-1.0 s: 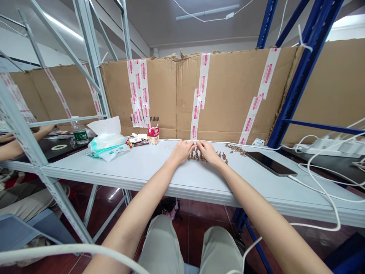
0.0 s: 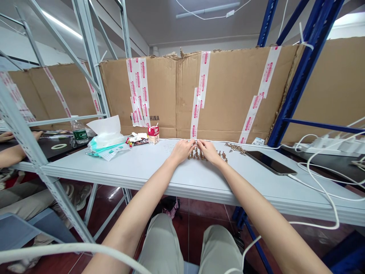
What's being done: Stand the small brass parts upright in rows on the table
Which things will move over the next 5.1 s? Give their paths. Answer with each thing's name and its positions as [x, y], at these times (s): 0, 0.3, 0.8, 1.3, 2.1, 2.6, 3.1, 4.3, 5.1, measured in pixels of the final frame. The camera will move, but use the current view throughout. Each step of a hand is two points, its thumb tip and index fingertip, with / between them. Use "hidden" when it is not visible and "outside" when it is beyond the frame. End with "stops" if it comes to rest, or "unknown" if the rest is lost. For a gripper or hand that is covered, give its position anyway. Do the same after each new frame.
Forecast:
small brass part: [196, 142] [196, 142] [196, 142] [197, 142] [195, 140] [196, 143] [196, 145] [192, 157] [192, 157]
left hand: [196, 146]/[194, 144] [197, 147]/[194, 143] [195, 146]/[193, 147] [195, 146]/[193, 148] [192, 141]/[193, 142] [182, 146]/[183, 146] [177, 154]/[178, 153] [179, 147]/[181, 148] [180, 147]/[182, 149]
right hand: [197, 141]/[198, 148] [198, 141]/[198, 148] [197, 142]/[197, 149] [199, 141]/[199, 149] [197, 142]/[198, 141] [198, 142]/[197, 142] [198, 143]/[199, 143] [193, 157]/[193, 158] [227, 146]/[225, 139]

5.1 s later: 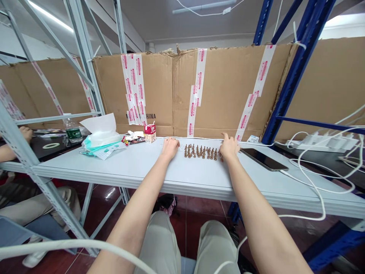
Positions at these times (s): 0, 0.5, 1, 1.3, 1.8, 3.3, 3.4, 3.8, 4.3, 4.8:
left hand: [177, 146]/[180, 147] [177, 146]/[180, 148] [177, 147]/[180, 149] [177, 147]/[180, 149] [183, 145]/[184, 145] [192, 144]/[190, 148] [192, 145]/[190, 149] [193, 147]/[190, 151] [192, 146]/[190, 150] [195, 146]/[196, 140]

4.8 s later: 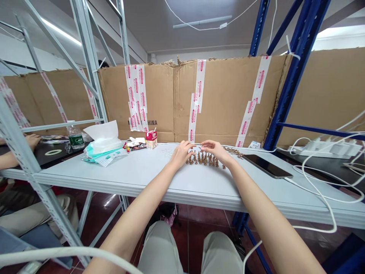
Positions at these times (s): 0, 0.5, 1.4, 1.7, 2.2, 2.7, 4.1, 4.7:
left hand: [196, 152]/[196, 147] [196, 150]/[195, 150] [197, 150]/[195, 146] [196, 148]/[193, 149] [197, 150]/[194, 147] [197, 150]/[195, 148] [195, 150]/[192, 153] [175, 150]/[176, 150]

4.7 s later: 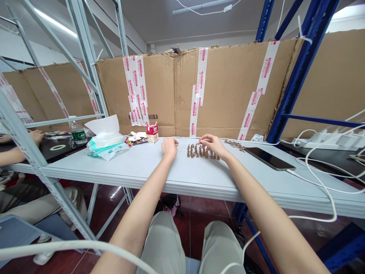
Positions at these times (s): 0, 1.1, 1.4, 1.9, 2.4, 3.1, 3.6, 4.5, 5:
small brass part: [198, 142] [196, 154] stops
small brass part: hidden hidden hidden hidden [232, 151] [190, 139] [194, 138] [194, 141] [193, 142]
left hand: [176, 144]/[177, 144] [184, 152]/[185, 152] [184, 147]/[185, 148] [184, 143]/[186, 144] [185, 144]/[186, 145] [191, 139]/[192, 141] [193, 140]/[193, 139] [194, 141]/[193, 142] [193, 140]/[191, 148]
right hand: [200, 141]/[201, 141] [196, 154]/[196, 153] [197, 155]/[196, 155] [235, 144]/[233, 144] [234, 151]/[235, 152] [191, 140]/[192, 143] [197, 138]/[197, 143] [196, 142]/[195, 144] [195, 144]/[195, 145]

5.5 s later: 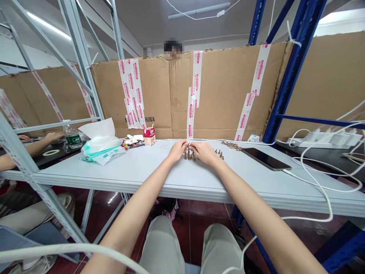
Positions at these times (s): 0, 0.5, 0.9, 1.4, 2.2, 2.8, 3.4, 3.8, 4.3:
small brass part: [189, 145] [189, 145] [188, 146] [187, 145] [191, 144] [194, 143] [196, 144] [197, 150] [199, 158]
left hand: [189, 142]/[187, 149] [189, 140]/[187, 151] [189, 140]/[186, 151] [189, 140]/[184, 149] [191, 144]/[189, 146] [185, 149]/[186, 148] [178, 157]/[179, 154] [177, 155]/[178, 154] [173, 147]/[179, 143]
right hand: [190, 147]/[191, 148] [190, 146]/[190, 150] [190, 146]/[191, 151] [191, 145]/[192, 151] [193, 144]/[193, 146] [196, 141]/[195, 141] [196, 143]/[195, 143] [197, 148]/[197, 149] [200, 157]/[200, 157]

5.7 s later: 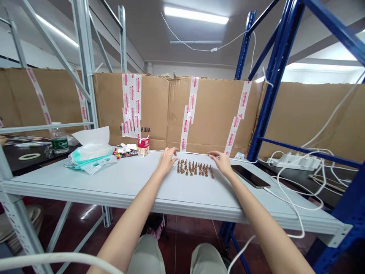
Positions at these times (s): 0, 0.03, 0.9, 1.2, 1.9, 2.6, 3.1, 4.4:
small brass part: [209, 155] [205, 154] [184, 154] stops
left hand: [177, 158]/[179, 152] [178, 158]/[179, 151] [183, 157]/[182, 156] [184, 157]/[181, 157] [185, 158]/[184, 158] [186, 160]/[187, 157] [186, 159]/[185, 158] [188, 161]/[185, 156]
right hand: [210, 154]/[208, 154] [206, 155]/[204, 154] [186, 155]/[185, 157] [186, 153]/[187, 161] [189, 152]/[188, 162] stops

